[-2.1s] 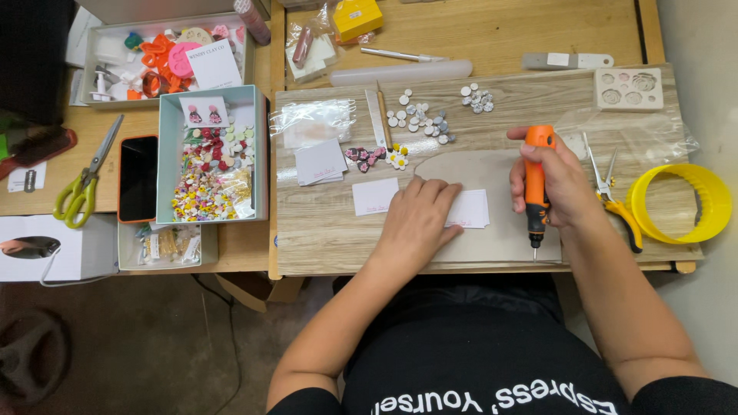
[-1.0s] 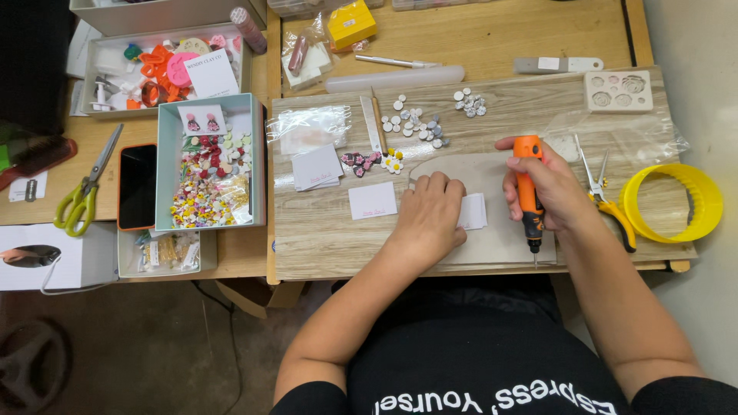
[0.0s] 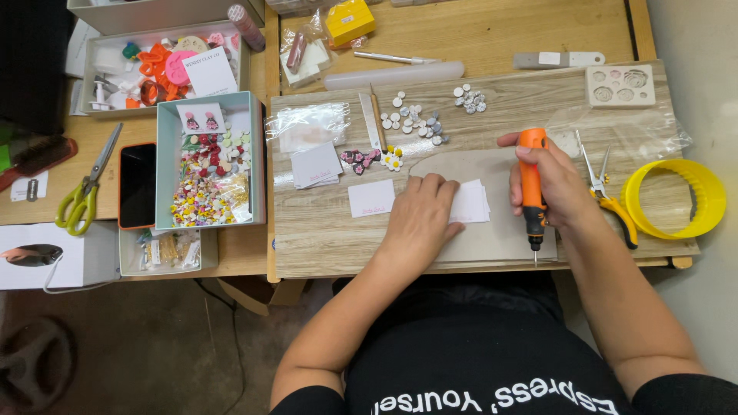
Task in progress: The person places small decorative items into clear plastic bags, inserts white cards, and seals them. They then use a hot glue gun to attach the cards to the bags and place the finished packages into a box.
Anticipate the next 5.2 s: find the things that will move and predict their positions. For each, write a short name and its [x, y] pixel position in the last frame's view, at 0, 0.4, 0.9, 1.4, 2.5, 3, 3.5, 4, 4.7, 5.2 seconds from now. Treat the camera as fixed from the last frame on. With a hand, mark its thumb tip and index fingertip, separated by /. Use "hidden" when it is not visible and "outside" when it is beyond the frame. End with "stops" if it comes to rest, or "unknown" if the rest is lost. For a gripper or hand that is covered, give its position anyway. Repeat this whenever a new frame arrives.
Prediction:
orange cordless rotary drill: [533, 190] [532, 189] [530, 194] [534, 215] [510, 221] [539, 223] [552, 217] [571, 166] [518, 113] [504, 146]
stack of white cards: [467, 202] [475, 232] [463, 188] [460, 183] [468, 190] [471, 194] [481, 193] [479, 196] [476, 195] [472, 195]
left hand: [453, 225]/[452, 186] [459, 270]/[458, 223] [449, 203]/[454, 191] [441, 192]/[461, 155] [440, 197]/[462, 177] [455, 210]/[459, 175] [470, 217]/[465, 181] [472, 216]/[462, 189] [466, 211]/[463, 196] [466, 210]/[463, 199]
right hand: [517, 149]/[501, 140] [516, 149]/[501, 138] [509, 160]/[495, 154] [508, 194]/[482, 179] [488, 231]/[485, 202] [506, 218]/[504, 211] [518, 210]/[503, 191] [616, 110]/[566, 119] [509, 112]/[498, 111] [479, 160]/[477, 149]

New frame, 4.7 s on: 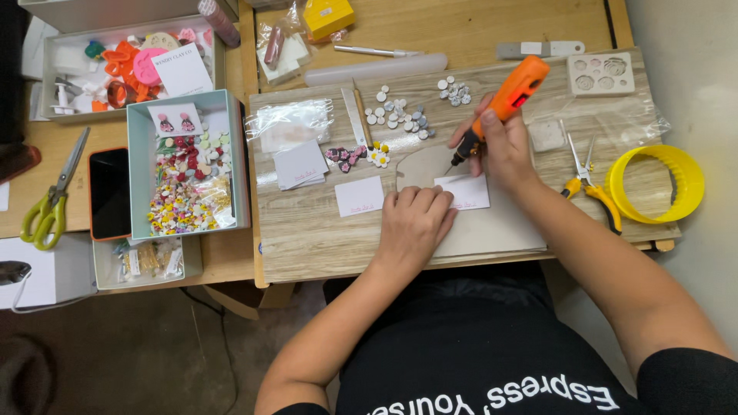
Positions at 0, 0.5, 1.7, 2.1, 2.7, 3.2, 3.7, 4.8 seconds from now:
orange cordless rotary drill: [500, 110] [488, 143] [483, 145] [481, 154] [479, 164] [477, 163] [477, 160] [527, 151]
left hand: [453, 209]/[449, 194] [452, 208]/[450, 198] [451, 209]/[449, 199] [452, 209]/[448, 200] [452, 209]/[447, 199] [451, 209]/[445, 200] [451, 209]/[444, 201] [446, 211]/[471, 196]
right hand: [492, 109]/[481, 108] [464, 158]/[462, 146] [458, 163]/[456, 152] [452, 170]/[453, 159] [448, 178]/[453, 166] [448, 176]/[452, 167] [450, 170]/[454, 163] [500, 162]/[499, 152]

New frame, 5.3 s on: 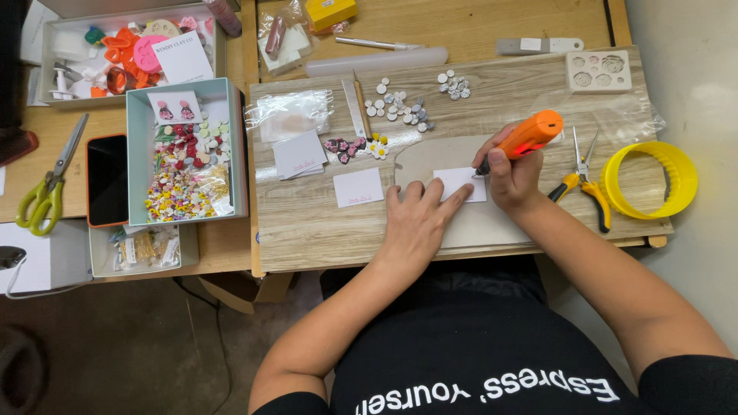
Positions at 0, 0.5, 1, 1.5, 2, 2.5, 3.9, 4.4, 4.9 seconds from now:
orange cordless rotary drill: [521, 142] [516, 145] [514, 153] [514, 148] [534, 122] [470, 163] [443, 163] [437, 202] [448, 223]
left hand: [443, 201]/[467, 187] [444, 201]/[468, 187] [445, 203]/[468, 186] [444, 202]/[468, 187] [446, 204]/[467, 188] [443, 148]/[433, 114] [437, 146]/[430, 123] [418, 213]/[395, 190] [421, 244]/[412, 209]
right hand: [496, 149]/[494, 142] [487, 155]/[490, 147] [482, 162]/[488, 153] [483, 158]/[488, 150] [510, 128]/[505, 123] [473, 159]/[451, 159] [449, 187]/[442, 171] [447, 216]/[438, 190] [454, 234]/[452, 212]

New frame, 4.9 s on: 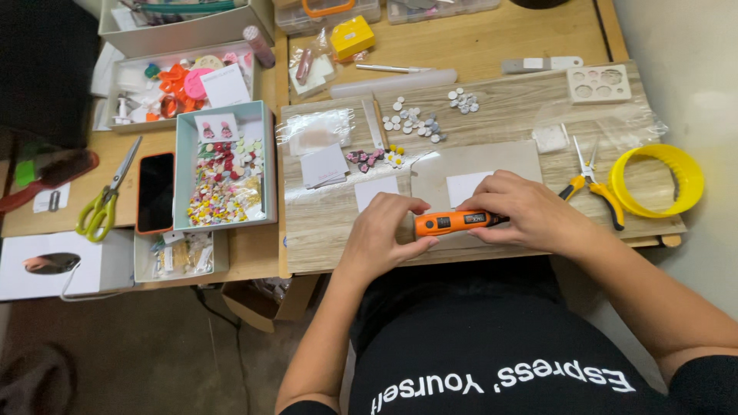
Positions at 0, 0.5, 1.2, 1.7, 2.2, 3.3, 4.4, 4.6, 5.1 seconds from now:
orange cordless rotary drill: [461, 220] [484, 222] [496, 217] [507, 212] [451, 131] [375, 73] [383, 68] stops
left hand: [436, 240]/[427, 208] [441, 240]/[431, 203] [449, 239]/[441, 212] [454, 230]/[448, 209] [420, 198]/[411, 184] [395, 190]/[385, 176] [461, 208]/[451, 169] [457, 206]/[451, 172] [453, 203]/[443, 170]
right hand: [467, 232]/[465, 211] [497, 231]/[495, 212] [510, 224]/[510, 207] [519, 223]/[519, 205] [473, 145]/[465, 126] [386, 70]/[378, 70] [482, 206]/[478, 177] [482, 205]/[478, 177] [479, 201]/[470, 168]

